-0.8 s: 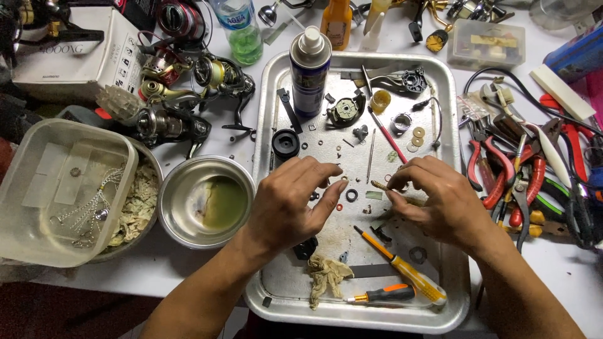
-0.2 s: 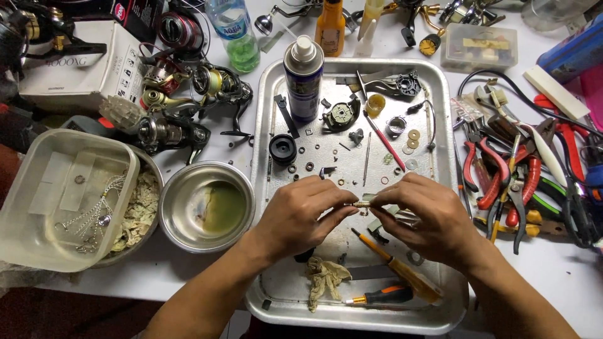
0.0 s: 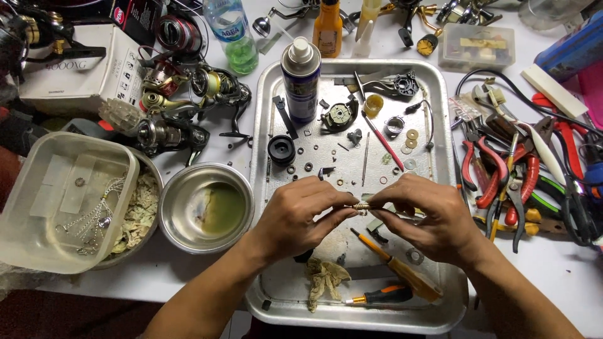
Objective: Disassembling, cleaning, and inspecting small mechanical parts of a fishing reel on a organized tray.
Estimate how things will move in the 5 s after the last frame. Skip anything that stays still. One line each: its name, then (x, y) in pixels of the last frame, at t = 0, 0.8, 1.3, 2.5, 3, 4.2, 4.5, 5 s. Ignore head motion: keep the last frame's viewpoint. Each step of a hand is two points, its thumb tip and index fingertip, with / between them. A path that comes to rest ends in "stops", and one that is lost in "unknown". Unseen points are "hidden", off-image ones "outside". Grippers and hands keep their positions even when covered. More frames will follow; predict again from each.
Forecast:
brass worm shaft: (362, 205) (360, 210) (362, 208) (320, 173) (304, 166) (318, 163) (349, 194) (326, 169)
thin red-handled brush: (379, 135) (379, 135) (379, 135) (379, 135) (379, 135) (397, 117) (342, 142) (304, 122)
left hand: (354, 210)/(357, 205) (351, 215)/(357, 212) (353, 211)/(358, 208) (305, 169)/(305, 185) (291, 162)/(296, 178) (302, 163)/(308, 164) (338, 195)/(342, 192) (316, 173)/(320, 170)
right hand: (377, 211)/(371, 203) (373, 213)/(369, 210) (372, 206)/(371, 212) (408, 173)/(413, 177) (494, 121)/(485, 131) (395, 122)/(401, 119) (342, 155)/(341, 157) (336, 29)/(346, 0)

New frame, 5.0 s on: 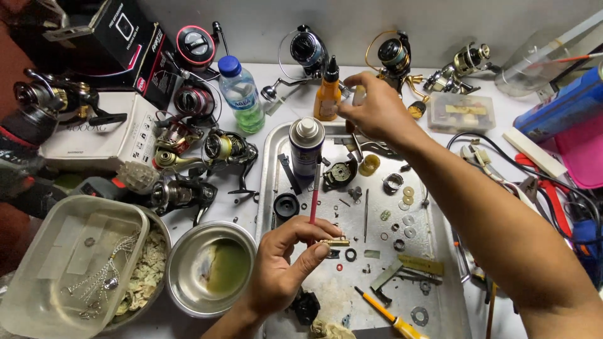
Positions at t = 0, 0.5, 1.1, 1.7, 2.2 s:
orange oil bottle with black nozzle: (328, 95) (327, 92) (435, 81) (424, 135) (420, 133)
right hand: (339, 108)/(347, 83) (329, 107)/(326, 91) (411, 100)/(443, 74) (434, 133)/(431, 122) (434, 130)/(426, 118)

